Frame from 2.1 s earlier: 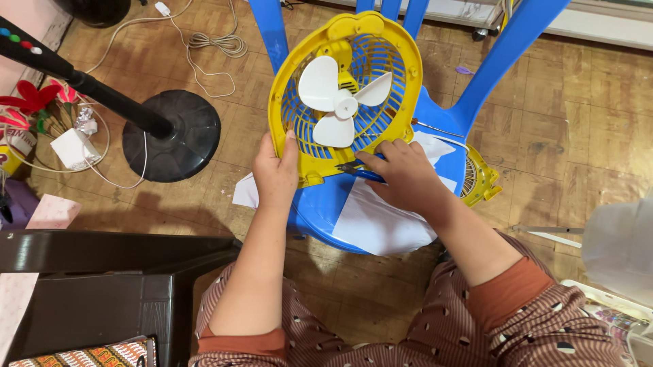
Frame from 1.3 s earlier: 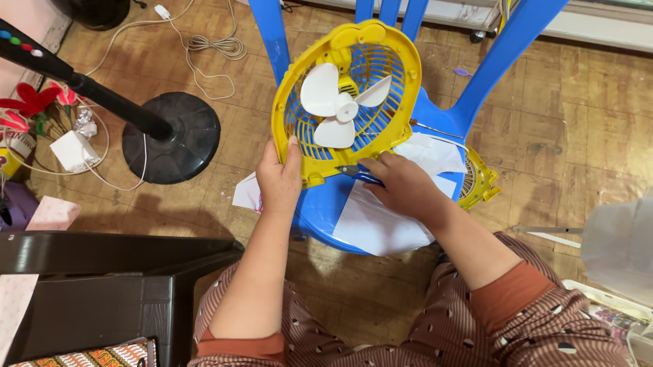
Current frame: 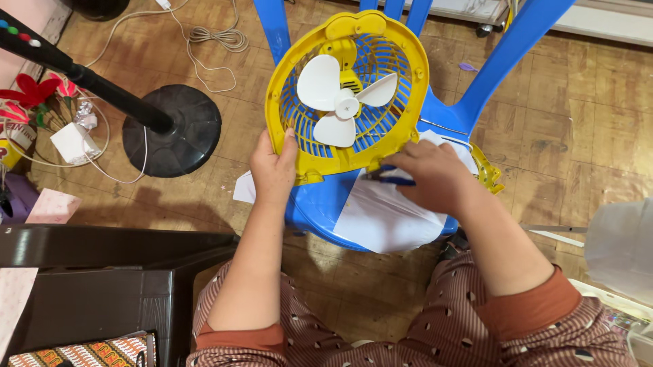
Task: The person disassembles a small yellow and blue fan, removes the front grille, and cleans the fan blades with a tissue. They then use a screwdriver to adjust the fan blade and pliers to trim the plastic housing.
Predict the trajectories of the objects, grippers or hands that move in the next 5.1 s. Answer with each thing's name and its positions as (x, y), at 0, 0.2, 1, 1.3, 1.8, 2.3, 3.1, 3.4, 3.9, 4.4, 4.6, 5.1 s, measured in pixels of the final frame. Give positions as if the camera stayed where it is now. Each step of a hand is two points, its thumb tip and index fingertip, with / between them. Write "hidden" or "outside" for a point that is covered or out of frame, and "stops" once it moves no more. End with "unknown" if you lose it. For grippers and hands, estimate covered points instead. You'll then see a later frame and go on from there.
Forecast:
blue-handled cutting pliers: (390, 176) (387, 159) (382, 158) (381, 157) (381, 159) (380, 157) (373, 163) (371, 164) (374, 165) (375, 166) (374, 166) (379, 162)
right hand: (400, 191)/(385, 163) (399, 172)/(384, 146) (396, 171)/(379, 148) (396, 171)/(378, 148) (397, 171)/(377, 147) (394, 162)/(379, 144) (384, 171)/(376, 152) (378, 171)/(368, 146) (378, 174)/(368, 146) (379, 176)/(374, 151) (381, 173)/(373, 151) (385, 170)/(376, 146)

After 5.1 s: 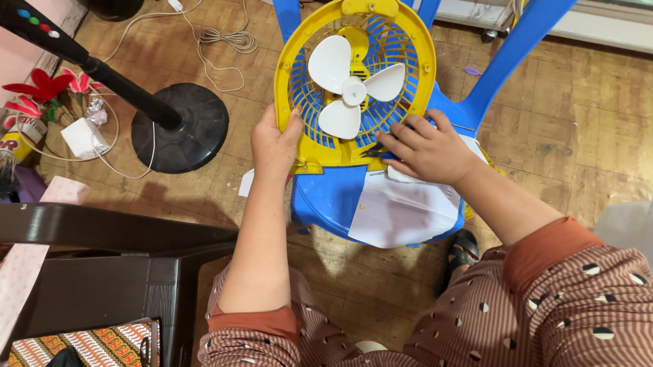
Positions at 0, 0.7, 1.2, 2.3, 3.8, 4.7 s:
left hand: (298, 112)/(297, 103) (300, 113)/(301, 105) (297, 114)/(296, 106) (296, 115)/(294, 106) (294, 116)/(292, 110) (297, 129)/(293, 120)
right hand: (388, 162)/(380, 137) (381, 168)/(381, 142) (382, 167)/(382, 140) (381, 165)/(383, 140) (381, 168)/(388, 142) (384, 170)/(394, 147)

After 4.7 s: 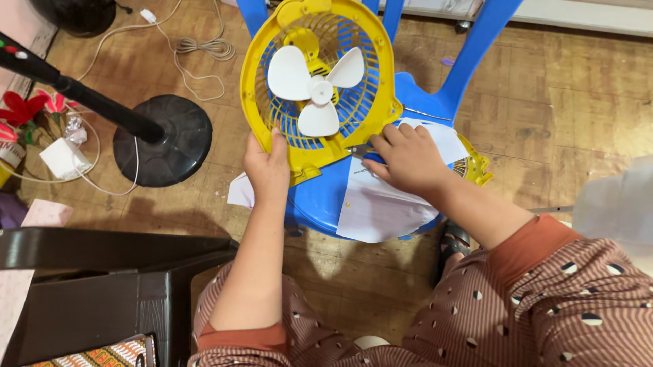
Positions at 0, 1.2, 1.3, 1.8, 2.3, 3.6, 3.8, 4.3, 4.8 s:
small yellow fan with white blades: (319, 87) (310, 87) (310, 88) (315, 88) (312, 87) (338, 100) stops
blue-handled cutting pliers: (369, 153) (370, 147) (371, 147) (370, 147) (377, 146) (395, 180) (402, 148) (393, 147) (391, 147)
right hand: (368, 167)/(376, 144) (372, 159)/(374, 132) (373, 159)/(373, 132) (372, 158)/(371, 132) (371, 157)/(377, 136) (396, 194)/(393, 165) (405, 162)/(404, 138) (401, 160)/(393, 136) (400, 159)/(392, 137)

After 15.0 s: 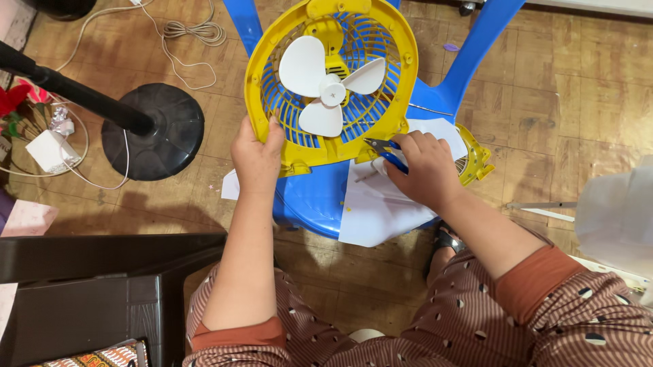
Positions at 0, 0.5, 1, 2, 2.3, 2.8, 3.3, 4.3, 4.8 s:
blue-handled cutting pliers: (389, 151) (387, 148) (391, 147) (440, 117) (439, 122) (407, 132) (396, 142) (394, 144) (392, 151)
right hand: (386, 166)/(395, 141) (378, 161)/(393, 136) (382, 158)/(396, 134) (446, 108)/(436, 114) (430, 121)/(429, 144) (398, 147)/(417, 119) (394, 158)/(401, 128) (390, 156)/(400, 135) (387, 157)/(395, 157)

